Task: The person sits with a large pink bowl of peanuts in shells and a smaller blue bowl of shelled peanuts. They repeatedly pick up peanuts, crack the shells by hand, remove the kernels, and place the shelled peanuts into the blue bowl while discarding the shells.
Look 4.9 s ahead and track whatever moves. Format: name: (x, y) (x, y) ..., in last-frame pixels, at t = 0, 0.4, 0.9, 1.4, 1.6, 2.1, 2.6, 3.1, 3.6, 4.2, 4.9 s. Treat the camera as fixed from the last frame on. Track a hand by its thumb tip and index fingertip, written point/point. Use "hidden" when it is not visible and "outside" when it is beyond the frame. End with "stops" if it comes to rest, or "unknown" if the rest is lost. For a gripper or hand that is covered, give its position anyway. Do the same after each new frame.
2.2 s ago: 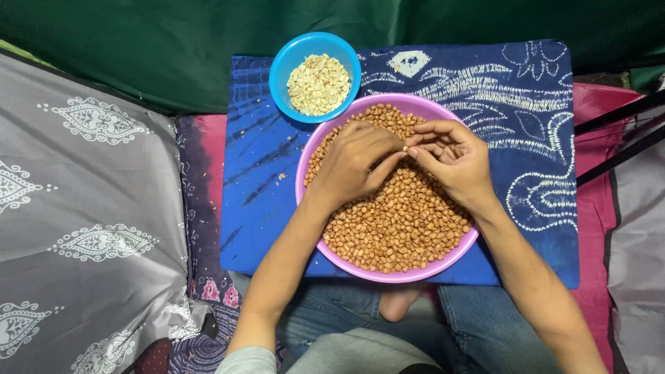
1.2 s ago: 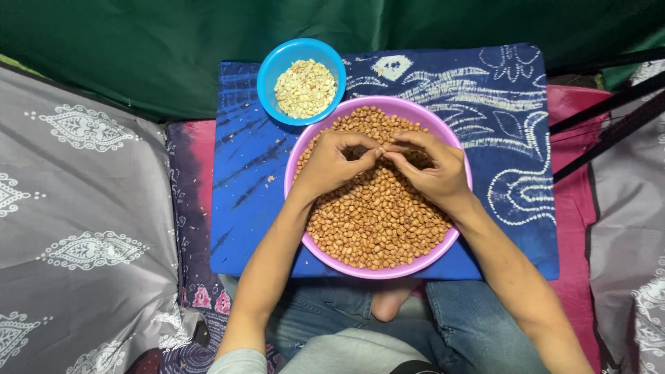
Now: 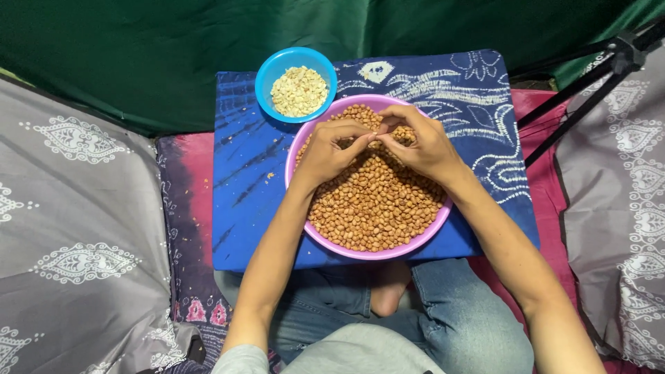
right hand: (381, 132)/(380, 111) (383, 128)/(390, 102) (382, 127)/(386, 95) (385, 133)/(384, 103) (387, 134)/(387, 109) (386, 129)/(400, 105) (392, 122)/(404, 102) (389, 134)/(393, 111) (390, 132)/(387, 128) (382, 137)/(380, 126) (386, 140)/(383, 130)

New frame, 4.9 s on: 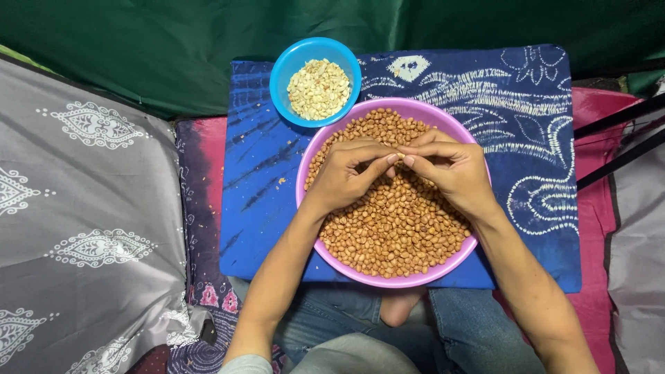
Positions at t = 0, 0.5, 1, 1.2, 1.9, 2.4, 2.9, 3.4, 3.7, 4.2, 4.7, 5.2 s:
right hand: (406, 161)/(403, 150) (403, 165)/(404, 152) (396, 165)/(399, 149) (400, 161)/(402, 150) (407, 158)/(407, 156) (404, 160)/(406, 159) (404, 160)/(405, 159) (409, 159)/(407, 157) (406, 161)/(405, 157) (416, 164)/(414, 158) (410, 166)/(413, 155) (407, 170)/(413, 163)

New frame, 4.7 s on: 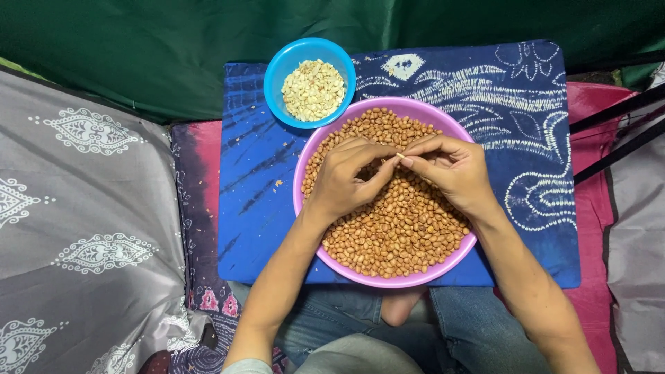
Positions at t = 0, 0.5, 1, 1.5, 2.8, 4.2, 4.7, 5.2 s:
right hand: (408, 165)/(411, 153) (405, 169)/(411, 161) (402, 169)/(407, 161) (402, 167)/(406, 155) (398, 161)/(406, 128) (394, 160)/(397, 153) (395, 161)/(399, 159) (395, 159)/(399, 160)

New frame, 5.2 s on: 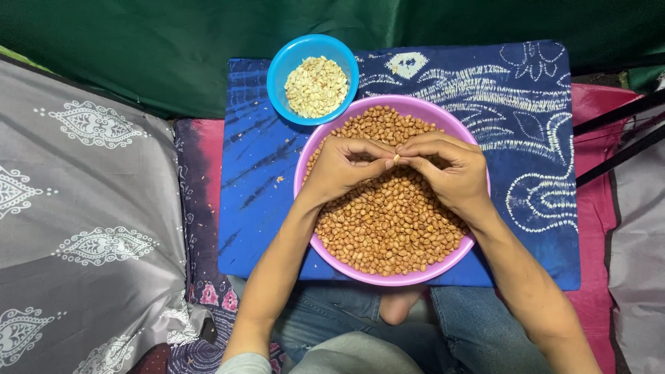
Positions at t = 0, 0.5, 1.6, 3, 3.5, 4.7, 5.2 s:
right hand: (400, 156)/(404, 156) (401, 155)/(405, 153) (413, 164)/(414, 155) (412, 164)/(413, 152) (412, 159)/(412, 148) (410, 161)/(411, 148) (411, 166)/(413, 155)

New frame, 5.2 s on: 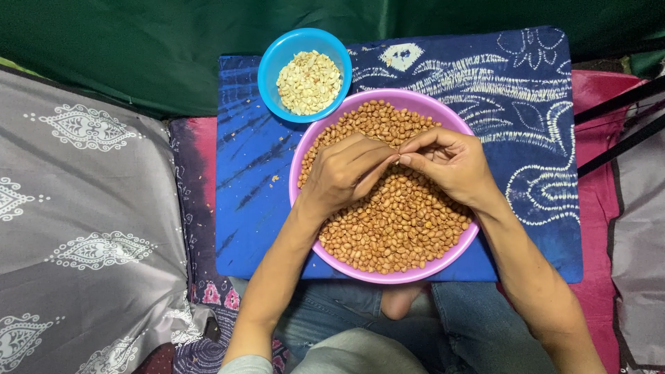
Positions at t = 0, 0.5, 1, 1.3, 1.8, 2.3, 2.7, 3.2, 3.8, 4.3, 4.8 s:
right hand: (409, 163)/(410, 151) (412, 158)/(420, 134) (401, 158)/(415, 128) (398, 160)/(413, 129) (398, 158)/(413, 130) (400, 156)/(399, 153) (400, 155)/(413, 133) (401, 157)/(418, 129) stops

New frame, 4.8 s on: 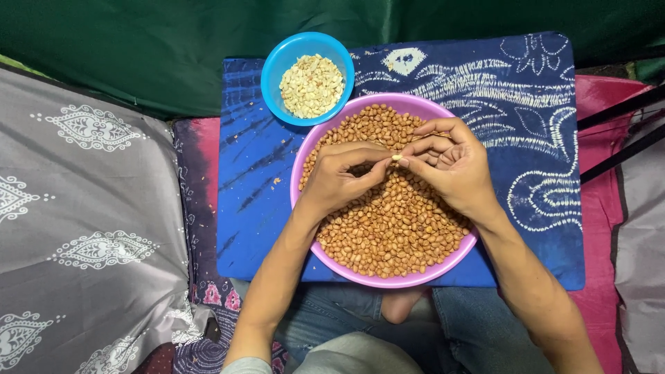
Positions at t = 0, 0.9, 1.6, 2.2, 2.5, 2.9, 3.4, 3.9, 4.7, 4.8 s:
peanut: (397, 157) (396, 156) (375, 151) (315, 120) hidden hidden hidden hidden hidden hidden
left hand: (384, 159)/(393, 159) (389, 166)/(379, 158) (365, 153)/(368, 160) (304, 127)/(296, 149) (310, 142)/(313, 148) (355, 173)/(356, 153) (356, 211)/(374, 195) (341, 199)/(330, 143) (372, 267)/(377, 241) (375, 256)/(380, 233)
right hand: (408, 162)/(422, 128) (408, 158)/(402, 149) (385, 158)/(382, 145) (331, 125)/(328, 118) (337, 125)/(328, 121) (390, 160)/(369, 150) (409, 203)/(393, 199) (428, 183)/(413, 165) (398, 199)/(373, 177) (404, 201)/(383, 179)

